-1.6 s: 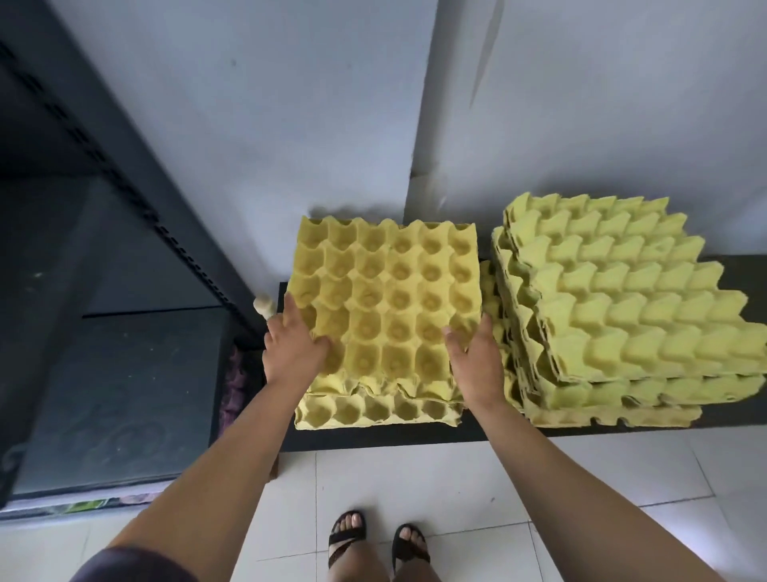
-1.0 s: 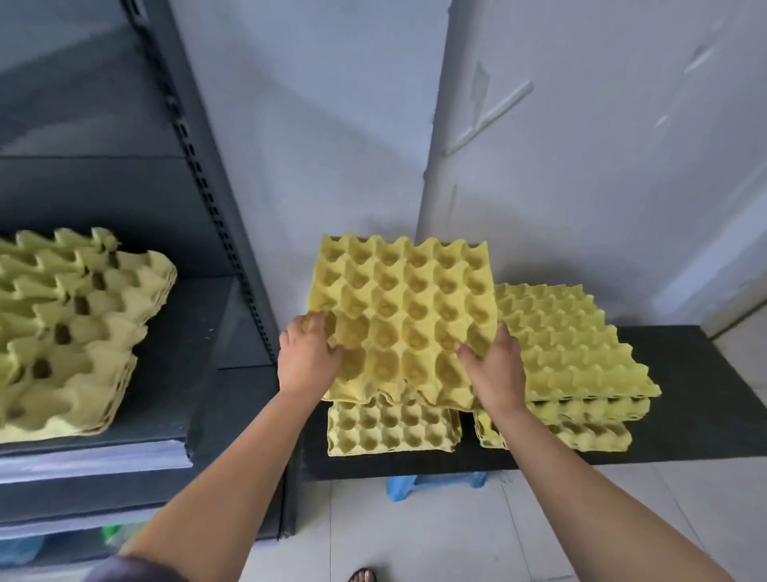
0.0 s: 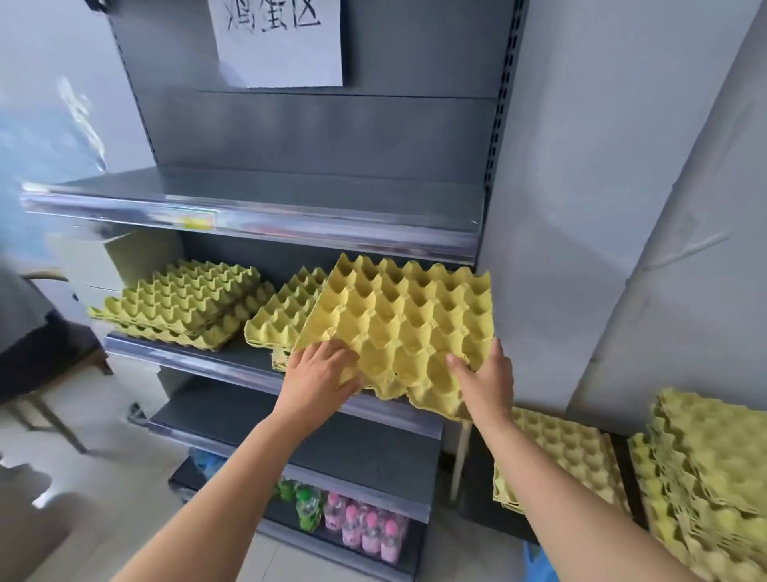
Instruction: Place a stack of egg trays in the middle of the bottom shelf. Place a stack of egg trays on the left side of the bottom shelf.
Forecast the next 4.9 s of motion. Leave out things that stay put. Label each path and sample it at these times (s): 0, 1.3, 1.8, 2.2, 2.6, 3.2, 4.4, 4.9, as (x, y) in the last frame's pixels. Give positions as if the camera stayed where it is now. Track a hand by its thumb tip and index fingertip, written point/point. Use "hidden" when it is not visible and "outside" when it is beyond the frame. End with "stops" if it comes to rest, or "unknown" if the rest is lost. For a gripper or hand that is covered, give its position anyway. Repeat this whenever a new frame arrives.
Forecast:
yellow egg tray stack: (401, 330) (352, 320) (351, 313) stops
pale yellow egg tray stack: (563, 462) (563, 462) (563, 462) (563, 462) (563, 462) (563, 462) (578, 413) (618, 353)
left hand: (365, 374)/(359, 352) (315, 331)/(320, 315) (355, 324)/(360, 312) (515, 349)/(517, 347) (589, 393)/(584, 395) (553, 425)/(553, 415) (534, 420)/(517, 399) (592, 373)/(561, 337)
right hand: (448, 354)/(489, 338) (384, 318)/(404, 305) (415, 320)/(421, 313) (594, 363)/(593, 354) (688, 415)/(683, 405) (636, 462)/(639, 454) (650, 451)/(649, 433) (704, 400)/(698, 376)

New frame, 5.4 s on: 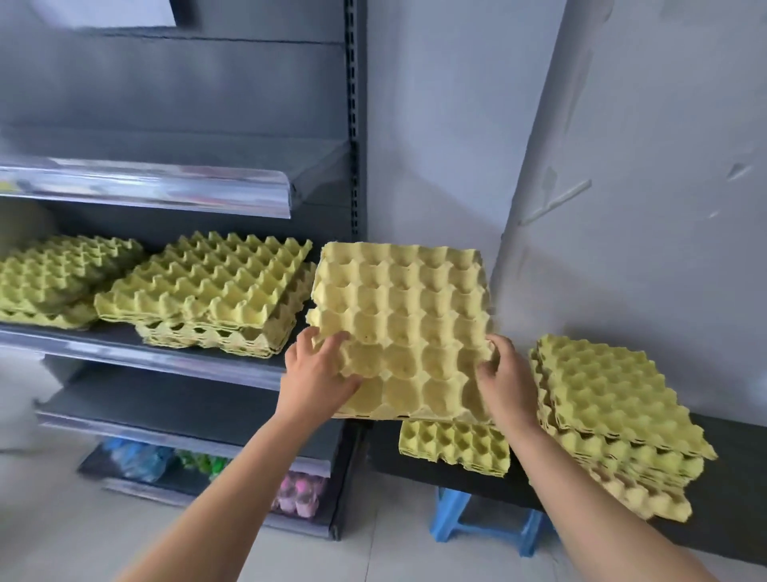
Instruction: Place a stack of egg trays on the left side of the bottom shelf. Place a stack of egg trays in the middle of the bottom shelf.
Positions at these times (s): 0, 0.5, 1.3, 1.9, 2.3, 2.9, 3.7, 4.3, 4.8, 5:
pale yellow egg tray stack: (401, 330) (248, 327) (143, 285) (97, 274) (123, 285) (133, 289) (137, 262) stops
left hand: (362, 373)/(344, 328) (152, 384)/(133, 340) (4, 316)/outside outside outside outside outside (184, 326)/(207, 320) (409, 352)/(420, 349) (435, 370)/(443, 367)
right hand: (481, 362)/(485, 336) (306, 353)/(308, 320) (146, 284)/(154, 258) (69, 263)/(84, 243) (70, 265)/(95, 256) (52, 266)/(80, 258) outside/(18, 244) (252, 355)/(276, 342) (473, 394)/(487, 375) (500, 410)/(512, 395)

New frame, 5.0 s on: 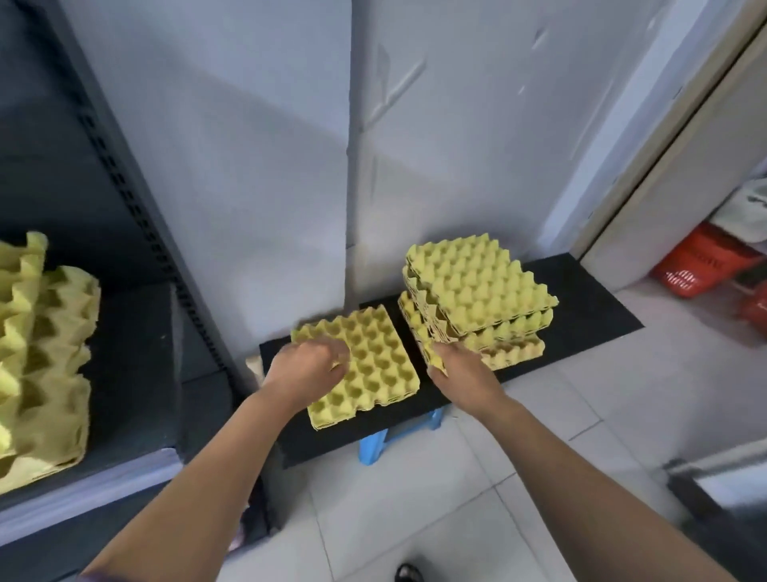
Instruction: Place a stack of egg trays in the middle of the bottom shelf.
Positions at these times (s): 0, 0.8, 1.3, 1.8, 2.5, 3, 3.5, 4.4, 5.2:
yellow egg tray stack: (357, 364) (354, 362) (354, 352) (356, 344) (353, 321) (367, 291) (211, 387) outside outside
left hand: (346, 356)/(350, 344) (320, 396)/(307, 394) (311, 380)/(301, 380) (322, 366)/(304, 374) (318, 350)/(283, 344) (309, 335)/(273, 323) (61, 537)/outside outside outside
right hand: (429, 363)/(430, 339) (404, 372)/(410, 369) (414, 361)/(412, 353) (422, 343)/(420, 334) (403, 326)/(425, 319) (447, 301)/(468, 274) (358, 370)/(384, 310) outside outside

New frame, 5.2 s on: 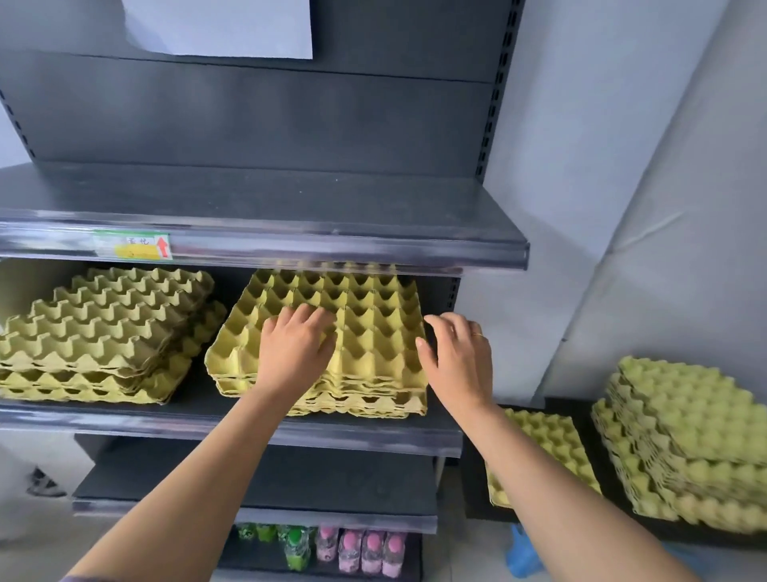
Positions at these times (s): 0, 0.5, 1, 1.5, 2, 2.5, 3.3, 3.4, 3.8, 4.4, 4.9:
yellow egg tray stack: (545, 454) (545, 454) (545, 454) (540, 457) (548, 436) (591, 366) (533, 369) (505, 365) (368, 332) (341, 315) (338, 319)
left hand: (330, 335)/(328, 319) (562, 414)/(562, 401) (580, 430)/(580, 422) (518, 471)/(497, 448) (522, 447)/(494, 427) (564, 374)/(530, 351) (510, 404)/(463, 372) (474, 401)/(427, 366) (352, 387)/(332, 361) (305, 352)/(320, 327) (318, 358)/(324, 329)
right hand: (420, 343)/(428, 326) (652, 417)/(650, 396) (647, 445)/(643, 429) (583, 482)/(592, 470) (593, 462)/(606, 443) (653, 392)/(674, 371) (628, 393)/(639, 356) (597, 386)/(608, 352) (449, 344)/(470, 318) (406, 306)/(422, 288) (409, 327)/(411, 312)

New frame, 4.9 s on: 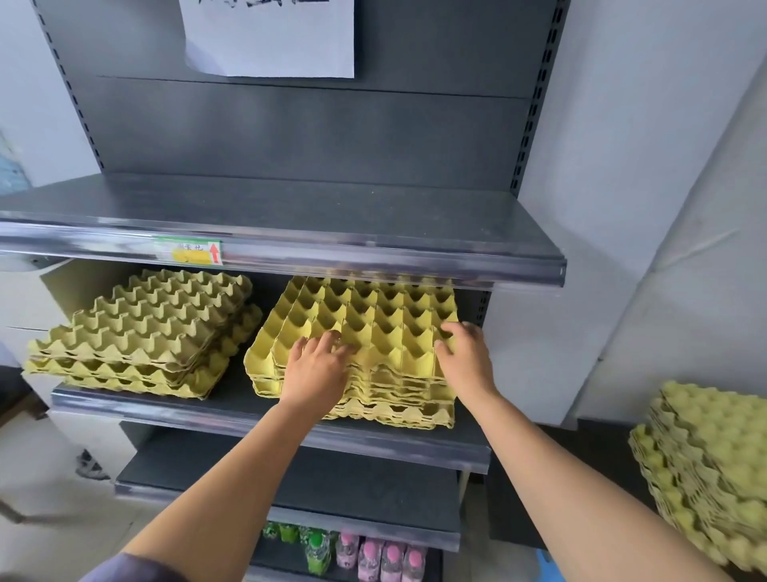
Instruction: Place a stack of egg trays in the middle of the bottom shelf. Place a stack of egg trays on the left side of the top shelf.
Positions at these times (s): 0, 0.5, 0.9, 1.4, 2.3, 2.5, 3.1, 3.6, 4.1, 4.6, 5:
lemon-yellow egg tray stack: (725, 432) (725, 432) (725, 432) (725, 432) (725, 432) (749, 453) (756, 444) outside outside outside outside
left hand: (350, 364)/(356, 336) (416, 357)/(420, 340) (685, 400)/(678, 394) outside outside/(763, 446) outside/(761, 463) outside/(748, 457) outside/(744, 425) outside/(728, 465) outside/(734, 481) outside/(743, 470)
right hand: (440, 338)/(442, 323) (490, 361)/(493, 342) outside outside outside outside outside outside outside outside outside

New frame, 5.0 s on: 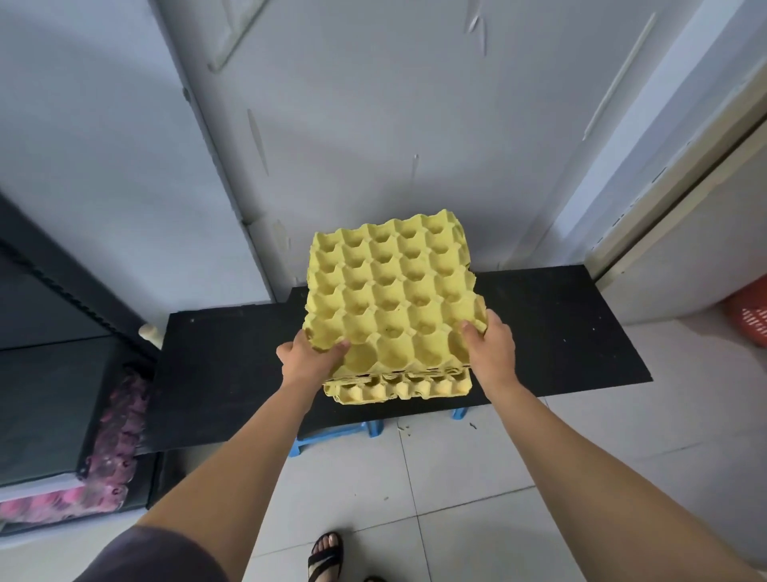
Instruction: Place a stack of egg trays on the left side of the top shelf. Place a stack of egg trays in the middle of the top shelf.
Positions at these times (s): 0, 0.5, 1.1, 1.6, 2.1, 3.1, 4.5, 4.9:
lemon-yellow egg tray stack: (391, 294) (281, 173) hidden hidden hidden hidden hidden hidden
left hand: (348, 337)/(313, 331) (180, 247)/(97, 205) unknown
right hand: (464, 320)/(470, 322) (403, 231)/(424, 218) unknown

